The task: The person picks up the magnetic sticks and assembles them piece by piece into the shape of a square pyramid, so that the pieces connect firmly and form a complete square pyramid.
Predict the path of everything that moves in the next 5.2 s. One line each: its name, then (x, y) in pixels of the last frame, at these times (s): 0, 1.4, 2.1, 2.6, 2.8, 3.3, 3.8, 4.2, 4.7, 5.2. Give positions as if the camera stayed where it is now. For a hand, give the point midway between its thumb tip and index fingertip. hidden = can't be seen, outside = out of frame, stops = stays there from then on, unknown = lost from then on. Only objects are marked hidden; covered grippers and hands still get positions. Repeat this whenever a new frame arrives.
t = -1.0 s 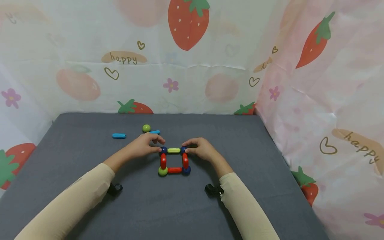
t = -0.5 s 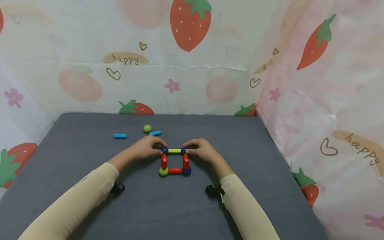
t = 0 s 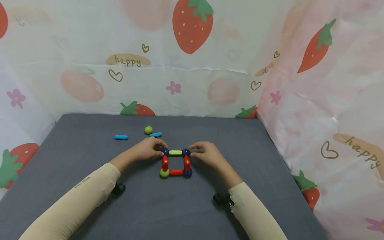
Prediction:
red magnetic stick: (187, 165) (194, 156) (191, 148) stops
red magnetic stick: (165, 165) (176, 167) (188, 166) stops
left hand: (166, 150) (165, 154) (166, 166) (167, 169) (167, 170) (150, 154) (133, 137) (126, 134) stops
right hand: (188, 150) (190, 158) (189, 150) stops

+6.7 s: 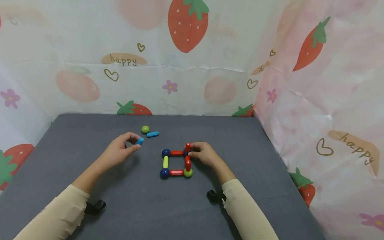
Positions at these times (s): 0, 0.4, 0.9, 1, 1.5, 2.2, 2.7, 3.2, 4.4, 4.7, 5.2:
blue magnetic stick: (139, 142) (151, 153) (162, 162) (163, 163) (165, 165) (165, 166) (165, 166) (166, 165) (168, 168) (175, 169) (184, 165)
red magnetic stick: (188, 147) (188, 147) (188, 147) (188, 147) (188, 147) (188, 147) (188, 147) (187, 146) (183, 144) (178, 142) (171, 140)
red magnetic stick: (188, 165) (188, 165) (188, 165) (188, 165) (188, 165) (188, 165) (188, 165) (189, 164) (190, 162) (191, 156) (189, 147)
left hand: (142, 141) (153, 152) (163, 161) (164, 162) (166, 164) (163, 156) (167, 149) (167, 149) (164, 152) (162, 156) (164, 161)
right hand: (185, 149) (185, 149) (185, 149) (185, 149) (185, 149) (185, 149) (185, 149) (186, 147) (187, 163) (188, 158) (186, 149)

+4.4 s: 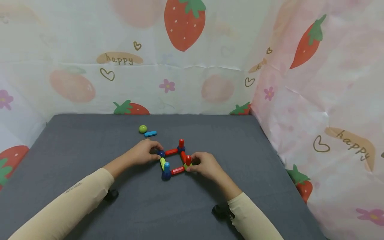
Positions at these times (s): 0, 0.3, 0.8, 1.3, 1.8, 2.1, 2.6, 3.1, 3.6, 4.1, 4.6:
blue magnetic stick: (167, 168) (173, 169) (181, 164) (189, 162) stops
blue magnetic stick: (151, 134) (151, 134) (151, 134) (151, 134) (151, 134) (151, 134) (151, 134) (151, 134) (152, 133) (155, 130) (155, 127)
red magnetic stick: (181, 143) (176, 141) (167, 140) (165, 144) stops
red magnetic stick: (188, 161) (189, 155) (186, 146) (185, 144) stops
left hand: (162, 152) (160, 155) (162, 161) (165, 166) (163, 163) (158, 150) (153, 131) (154, 129) (155, 132) (157, 129) (157, 128)
right hand: (185, 163) (186, 157) (185, 149) stops

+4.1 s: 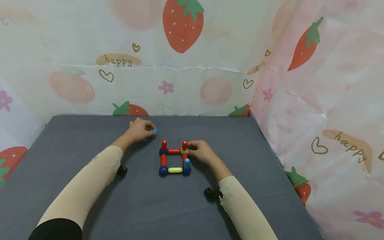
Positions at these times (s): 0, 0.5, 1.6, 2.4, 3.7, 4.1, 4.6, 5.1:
square frame of magnetic sticks and balls: (174, 161) (174, 161) (174, 161) (174, 161) (174, 161) (174, 161) (174, 161) (160, 164)
blue magnetic stick: (187, 163) (187, 163) (187, 163) (187, 163) (179, 167) (179, 168) (176, 167) (172, 167)
blue magnetic stick: (154, 131) (153, 128) (157, 163) (156, 167) (156, 168) (155, 169) (157, 169) (158, 167)
red magnetic stick: (164, 145) (164, 145) (164, 145) (164, 145) (164, 145) (164, 145) (164, 145) (147, 148)
red magnetic stick: (184, 145) (184, 145) (184, 145) (184, 145) (184, 145) (184, 145) (184, 145) (170, 148)
left hand: (156, 130) (155, 129) (158, 160) (157, 165) (157, 166) (156, 166) (158, 166) (160, 165)
right hand: (183, 148) (183, 148) (178, 149) (176, 149) (176, 162) (175, 164) (173, 165) (169, 164)

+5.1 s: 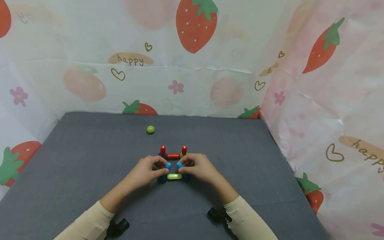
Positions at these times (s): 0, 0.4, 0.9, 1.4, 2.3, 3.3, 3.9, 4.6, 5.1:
red magnetic stick: (163, 150) (160, 153) (160, 153) (160, 153) (162, 152) (162, 152) (163, 151) (167, 155) (169, 157)
red magnetic stick: (184, 151) (182, 152) (182, 151) (182, 152) (183, 152) (184, 152) (184, 152) (183, 151) (178, 157)
left hand: (168, 165) (167, 166) (169, 166) (169, 166) (168, 166) (159, 152) (166, 150) (169, 154) (170, 155)
right hand: (177, 164) (177, 165) (176, 164) (177, 164) (177, 165) (177, 165) (183, 158) (181, 150) (177, 154)

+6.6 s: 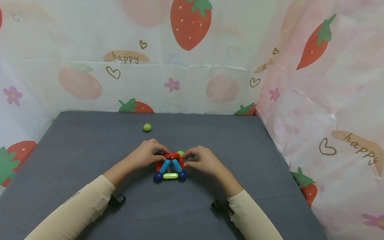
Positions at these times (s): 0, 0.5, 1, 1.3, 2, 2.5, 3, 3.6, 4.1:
green magnetic ball: (147, 127) (147, 127) (147, 127) (147, 127) (147, 128) (148, 129) (148, 128) (154, 129) (161, 139)
left hand: (168, 154) (168, 154) (161, 144) (154, 130) (149, 125) (151, 126) (151, 127) (156, 128) (163, 139)
right hand: (182, 159) (181, 170) stops

